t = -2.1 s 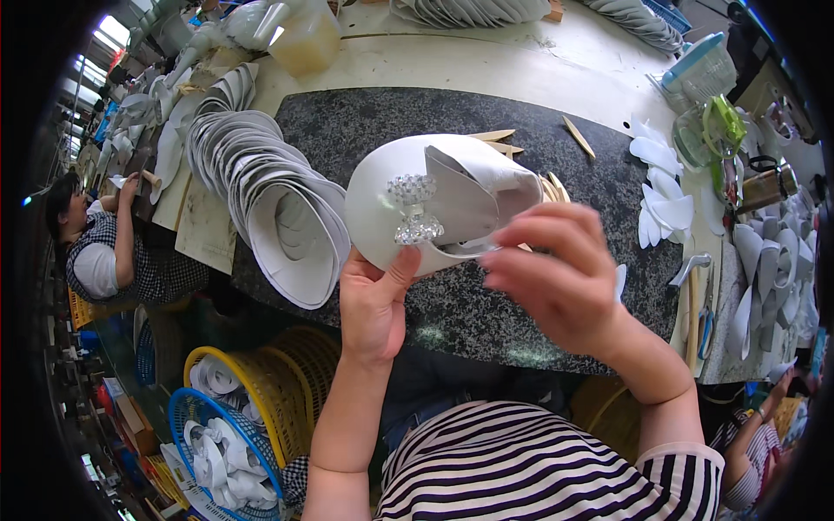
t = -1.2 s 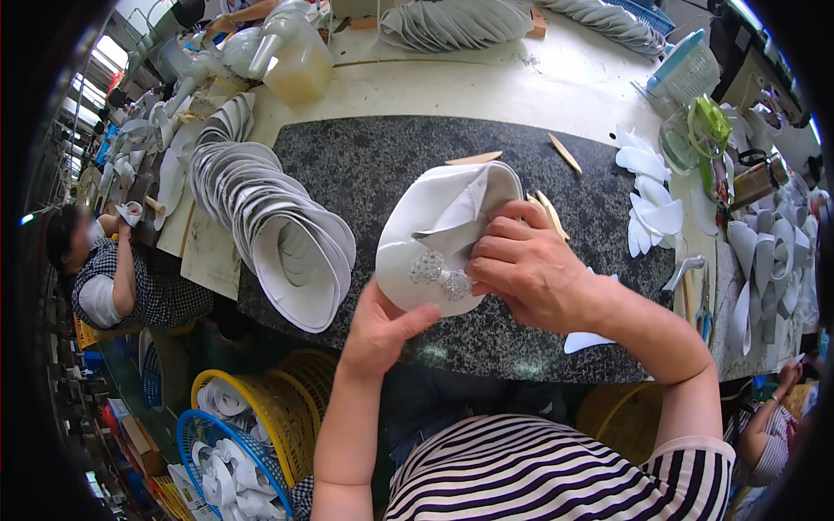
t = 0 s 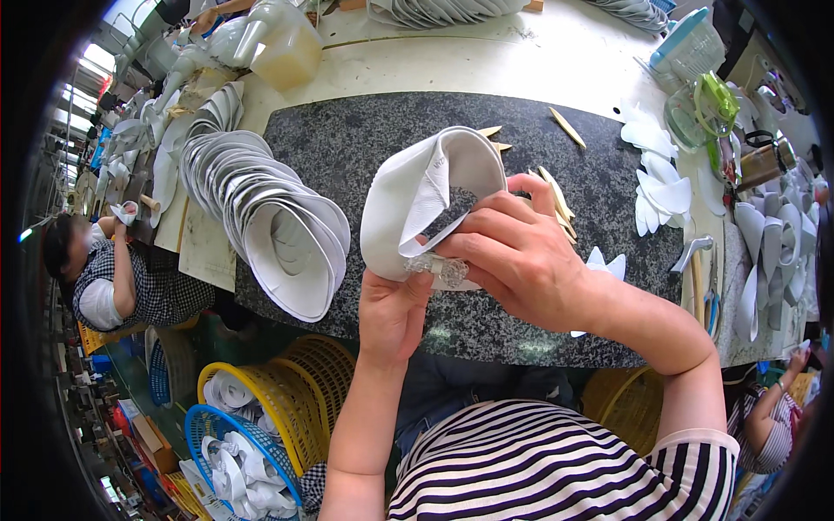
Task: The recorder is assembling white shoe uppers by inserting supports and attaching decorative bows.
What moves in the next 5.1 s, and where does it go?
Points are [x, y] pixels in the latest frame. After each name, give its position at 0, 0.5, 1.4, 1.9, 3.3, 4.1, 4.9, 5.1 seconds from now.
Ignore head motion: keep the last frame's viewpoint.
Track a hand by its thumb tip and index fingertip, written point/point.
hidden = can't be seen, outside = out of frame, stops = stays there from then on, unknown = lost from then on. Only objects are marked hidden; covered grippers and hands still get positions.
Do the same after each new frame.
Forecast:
white shoe upper with rhinestone bow: [427, 208] [423, 216] [443, 212] [489, 277] [490, 261] [420, 237] [419, 253] [413, 257]
left hand: [422, 275]/[414, 233] [431, 271]/[415, 224] [442, 259]/[425, 216] [445, 297]/[455, 249] [470, 300]/[458, 248] [433, 287]/[414, 250] [431, 289]/[419, 246] [433, 296]/[426, 248]
right hand: [475, 266]/[446, 249] [465, 267]/[442, 256] [508, 261]/[495, 250] [498, 287]/[489, 283] [472, 256]/[474, 258] [455, 292]/[454, 272] [446, 292]/[453, 276] [451, 293]/[455, 280]

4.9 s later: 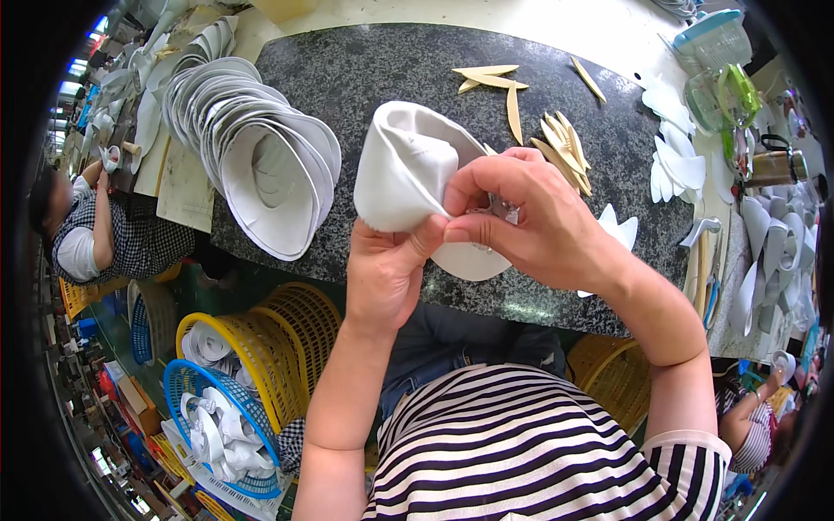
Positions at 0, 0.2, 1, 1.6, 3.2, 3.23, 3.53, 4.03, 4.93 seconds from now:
white shoe upper with rhinestone bow: [424, 180] [417, 183] [439, 168] [441, 174] [449, 180] [446, 182] [410, 171] [454, 225] [496, 170]
left hand: [435, 223]/[423, 173] [438, 230]/[432, 176] [418, 207]/[420, 158] [386, 196]/[397, 148] [386, 207]/[405, 155] [388, 209]/[405, 156] [457, 249]/[466, 223] [462, 276]/[468, 245] [473, 247]/[484, 216]
right hand: [453, 227]/[461, 210] [458, 228]/[465, 213] [464, 207]/[474, 194] [471, 189]/[477, 170] [485, 186]/[485, 160] [501, 176]/[499, 148] [514, 252]/[487, 223] [526, 269]/[501, 233] [542, 247]/[535, 232]

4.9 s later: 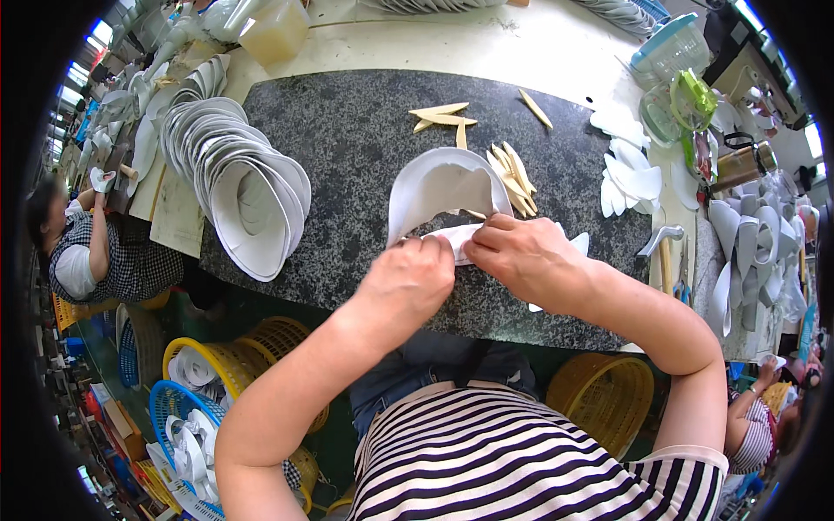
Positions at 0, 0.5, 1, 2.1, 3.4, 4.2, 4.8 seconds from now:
white shoe upper with rhinestone bow: [447, 202] [451, 201] [437, 191] [454, 235] [426, 184] [436, 201] [446, 227]
left hand: [428, 273]/[438, 244] [429, 264]/[439, 246] [428, 249]/[440, 228] [442, 288]/[444, 264] [426, 238]/[438, 230] [429, 260]/[446, 241] [440, 285]/[444, 253]
right hand: [493, 269]/[485, 256] [494, 262]/[486, 251] [475, 245]/[468, 235] [480, 286]/[466, 253] [463, 298]/[439, 257] [469, 302]/[443, 274] [482, 288]/[464, 246]

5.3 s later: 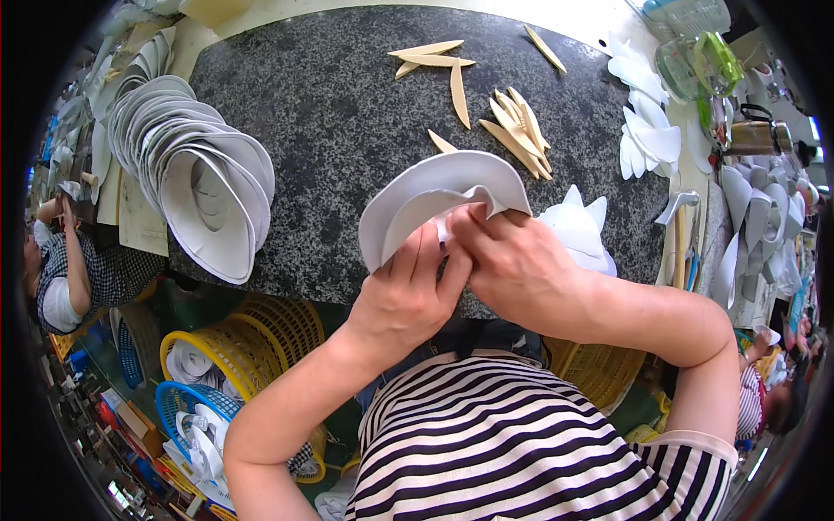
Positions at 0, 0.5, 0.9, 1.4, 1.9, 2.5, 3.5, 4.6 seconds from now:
white shoe upper with rhinestone bow: [440, 202] [407, 193] [418, 182] [396, 187] [394, 180] [389, 175] [394, 179] [410, 193]
left hand: [436, 272]/[444, 231] [411, 260]/[415, 234] [406, 240]/[413, 224] [398, 220]/[396, 212] [397, 220]/[396, 211] [395, 215]/[395, 207] [400, 218]/[399, 209] [400, 252]/[409, 233]
right hand: [481, 274]/[463, 240] [475, 265]/[454, 242] [474, 270]/[440, 238] [453, 261]/[439, 225] [444, 254]/[432, 226] [435, 248]/[427, 222] [444, 255]/[433, 223] [463, 268]/[446, 238]

